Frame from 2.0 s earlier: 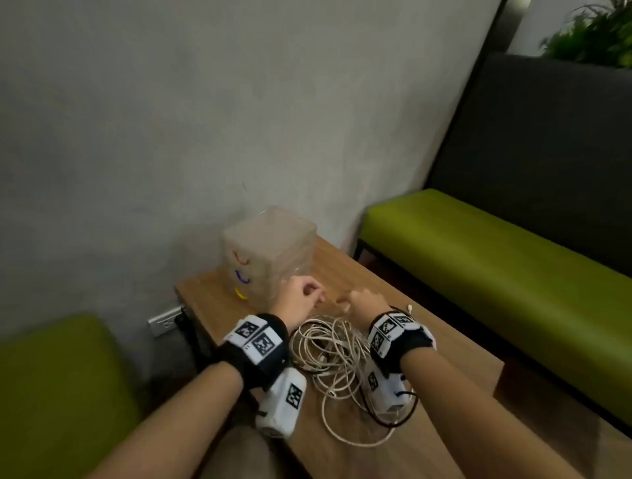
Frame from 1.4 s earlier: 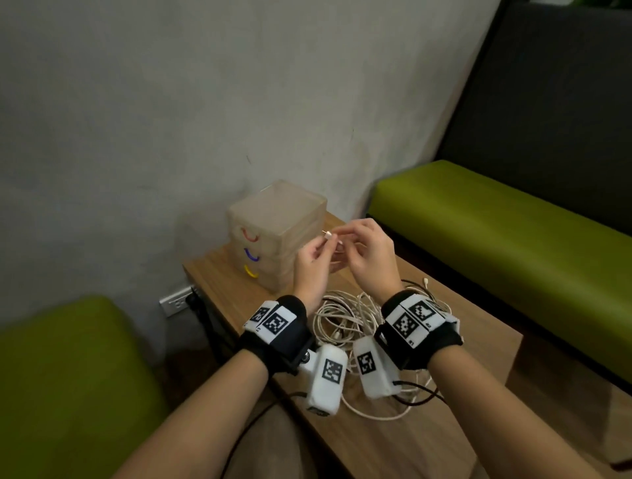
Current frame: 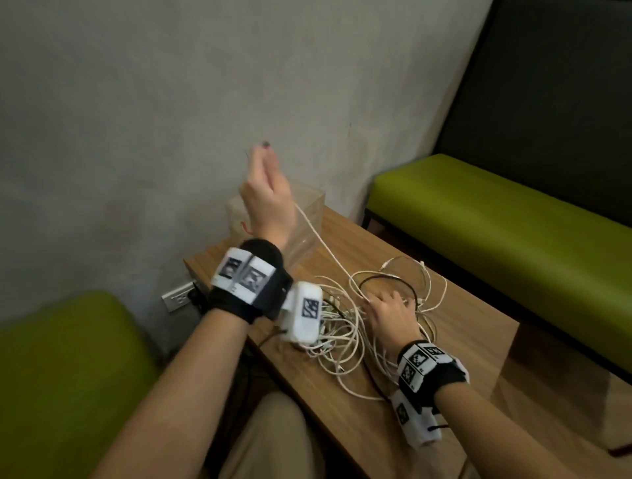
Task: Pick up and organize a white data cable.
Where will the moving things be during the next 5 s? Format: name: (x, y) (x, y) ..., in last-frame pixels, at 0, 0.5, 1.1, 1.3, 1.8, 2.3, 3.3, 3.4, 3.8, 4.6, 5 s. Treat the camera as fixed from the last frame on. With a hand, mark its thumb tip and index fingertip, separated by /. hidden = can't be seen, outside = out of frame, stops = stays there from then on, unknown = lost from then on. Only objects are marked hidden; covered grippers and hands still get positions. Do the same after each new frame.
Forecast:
white data cable: (326, 247) (324, 233) (331, 237) (333, 230) (288, 276) (259, 253) (296, 226) (293, 226) (319, 243) (213, 368) (161, 337)
left hand: (268, 148)/(283, 168) (371, 253)/(374, 266) (317, 138)/(335, 160) (355, 244)/(349, 257) (370, 251)/(364, 256) (357, 237)/(352, 258) (357, 254)/(364, 276) (355, 240)/(367, 260) (313, 173)/(329, 195) (196, 279)/(195, 300) (211, 250)/(229, 266)
right hand: (365, 303)/(364, 296) (361, 268)/(358, 275) (349, 284)/(351, 296) (360, 268)/(360, 283) (365, 271)/(366, 283) (353, 287)/(353, 304) (356, 277)/(353, 270) (355, 285)/(352, 285) (356, 300)/(353, 300) (232, 336)/(226, 329) (294, 301)/(293, 299)

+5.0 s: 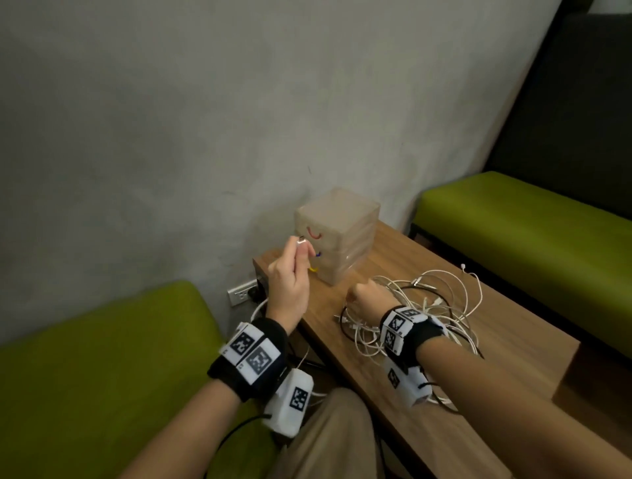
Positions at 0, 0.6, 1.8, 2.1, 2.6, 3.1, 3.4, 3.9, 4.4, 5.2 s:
white data cable: (259, 309) (315, 222) (295, 169) (358, 206) (352, 253) (306, 199) (337, 239) (355, 195) (374, 261) (287, 165)
white data cable: hidden hidden (337, 256) (356, 303) (355, 306) (317, 293) (342, 312) (367, 255) (346, 326) (336, 222)
left hand: (302, 242)/(312, 257) (314, 222)/(325, 236) (302, 170)/(316, 178) (356, 207)/(363, 223) (352, 254)/(362, 267) (310, 200)/(322, 211) (359, 240)/(342, 252) (364, 200)/(368, 209) (365, 251)/(380, 236) (304, 161)/(312, 175)
right hand: (352, 298)/(351, 297) (339, 313)/(341, 306) (357, 309)/(352, 306) (358, 283)/(356, 285) (367, 253)/(357, 258) (360, 320)/(342, 314) (357, 283)/(347, 273) (361, 318)/(363, 318) (362, 287)/(359, 289) (372, 314)/(372, 319)

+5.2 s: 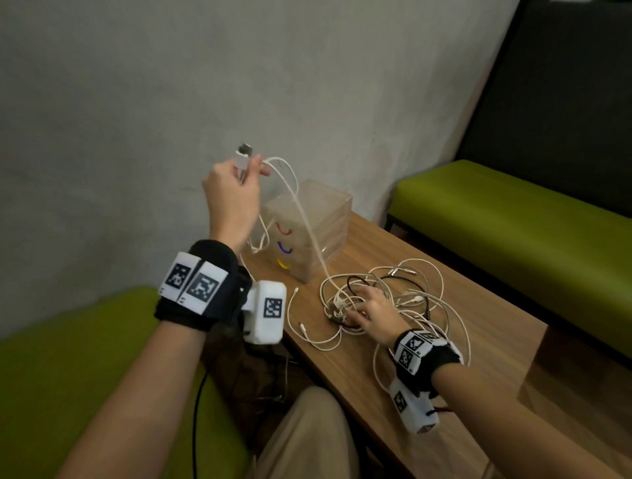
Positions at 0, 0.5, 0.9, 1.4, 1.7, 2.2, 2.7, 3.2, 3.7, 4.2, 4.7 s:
white data cable: (243, 156) (227, 188) (236, 223) (257, 218) (279, 234) (304, 323) (323, 326) (318, 230) (327, 237) (319, 239) (328, 341)
white data cable: (301, 217) (268, 256) (285, 336) (276, 314) (274, 336) hidden hidden hidden hidden hidden hidden
white data cable: hidden hidden hidden (291, 299) (290, 306) (338, 241) (345, 287) (333, 258) (333, 287) (330, 299) (320, 311)
tangle of white and black cables: (397, 304) (397, 304) (397, 304) (397, 304) (397, 304) (376, 301) (384, 309) stops
left hand: (261, 152)/(272, 167) (238, 180)/(236, 216) (250, 232)/(260, 241) (264, 220)/(279, 222) (289, 233)/(297, 255) (303, 243)/(317, 258) (328, 229)/(341, 245) (324, 234)/(332, 241) (329, 241)/(344, 251) (325, 241)/(336, 237) (300, 225)/(311, 234)
right hand: (346, 311)/(347, 315) (301, 310)/(306, 311) (276, 289)/(273, 254) (293, 344)/(283, 324) (310, 344)/(318, 331) (348, 268)/(352, 276) (353, 277)/(337, 273) (323, 283)/(326, 253) (340, 243)/(343, 236) (331, 251)/(331, 224) (306, 286)/(308, 261)

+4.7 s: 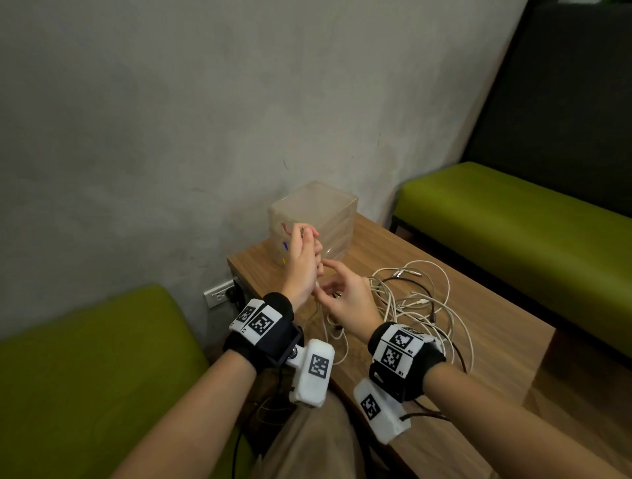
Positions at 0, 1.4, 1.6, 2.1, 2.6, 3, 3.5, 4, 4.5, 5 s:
white data cable: (334, 341) (290, 281) (302, 292) (332, 320) (268, 383) (315, 332) (333, 323) (266, 251) (232, 331) (260, 328)
white data cable: (326, 311) (328, 227) (360, 241) (377, 212) (326, 165) (356, 264) (333, 219) (259, 144) (296, 273) (263, 313)
tangle of white and black cables: (407, 306) (398, 305) (394, 308) (402, 308) (401, 306) (381, 315) (386, 315) (377, 310) (400, 308) (400, 308)
left hand: (306, 225)/(318, 235) (282, 168)/(299, 176) (313, 230)/(316, 238) (326, 211)/(339, 219) (268, 159)/(278, 167) (333, 245)/(342, 256) (296, 205)/(307, 210) (200, 109)/(212, 120) (277, 237)/(279, 253) (238, 211)/(249, 215)
right hand: (312, 286)/(314, 261) (350, 294)/(351, 309) (368, 271)/(364, 291) (352, 309)/(355, 309) (332, 302)/(336, 295) (339, 269)/(336, 275) (339, 293)/(343, 297) (370, 318)/(368, 315) (287, 269)/(286, 236) (285, 313)/(282, 313)

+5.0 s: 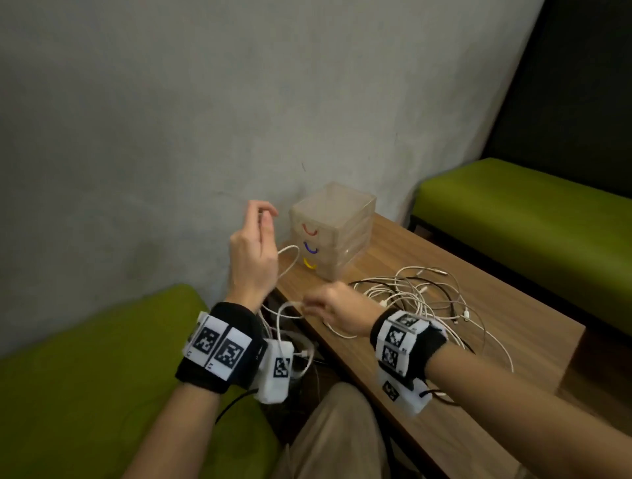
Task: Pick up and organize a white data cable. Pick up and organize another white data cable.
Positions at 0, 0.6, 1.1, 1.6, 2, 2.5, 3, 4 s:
white data cable: (286, 321) (292, 326) (325, 335) (346, 219) (338, 221) (309, 294) (334, 233) (357, 261)
white data cable: (343, 335) (338, 332) (353, 254) (364, 282) (355, 243) (341, 264) (368, 255) (366, 292)
tangle of white and black cables: (420, 301) (420, 301) (414, 293) (428, 298) (428, 298) (419, 301) (410, 300) (417, 315)
left hand: (264, 212)/(275, 215) (226, 206)/(240, 213) (315, 231)/(331, 240) (349, 218)/(361, 232) (339, 219)/(355, 229) (302, 177)/(314, 204) (355, 224)/(342, 253) (369, 248)/(379, 261)
right hand: (308, 309)/(306, 309) (346, 336)/(346, 315) (356, 260)/(356, 262) (351, 271)/(351, 267) (346, 263)/(336, 255) (365, 285)/(367, 295) (368, 288)/(369, 296) (370, 287)/(365, 281)

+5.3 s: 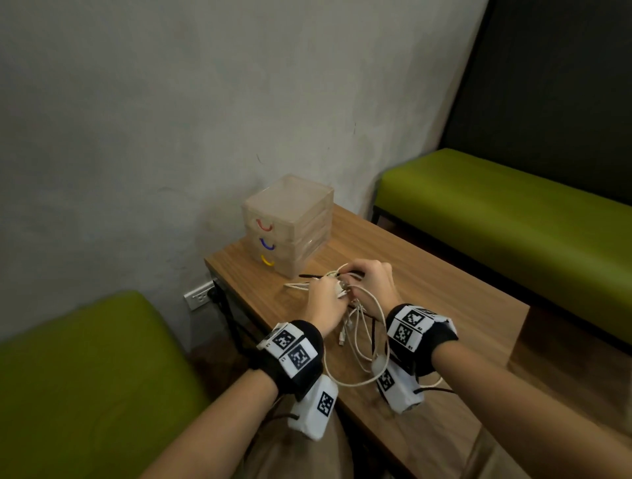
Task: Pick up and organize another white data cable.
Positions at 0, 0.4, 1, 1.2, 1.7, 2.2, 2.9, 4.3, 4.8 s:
white data cable: (341, 289) (329, 287) (339, 294) (340, 299) (329, 294) (306, 276) (309, 279) (305, 256) (296, 260)
white data cable: (370, 336) (354, 340) (354, 350) (357, 348) (341, 332) (335, 324) (330, 317) (329, 280) (327, 270)
tangle of white and black cables: (360, 321) (354, 325) (362, 335) (363, 333) (351, 346) (368, 324) (356, 331) (360, 335) (368, 330)
left hand: (347, 288)/(348, 291) (331, 282)/(335, 293) (339, 296)/(343, 304) (339, 299)/(350, 294) (340, 292)/(341, 301) (318, 269)/(321, 277) (319, 275)/(317, 290) (312, 252)/(323, 260) (302, 257)/(313, 261)
right hand: (344, 275)/(338, 276) (340, 273)/(339, 276) (348, 271)/(347, 272) (356, 270)/(358, 269) (347, 280)/(340, 274) (378, 267)/(374, 267) (338, 269)/(340, 269) (368, 293)/(357, 301) (369, 278)/(365, 270)

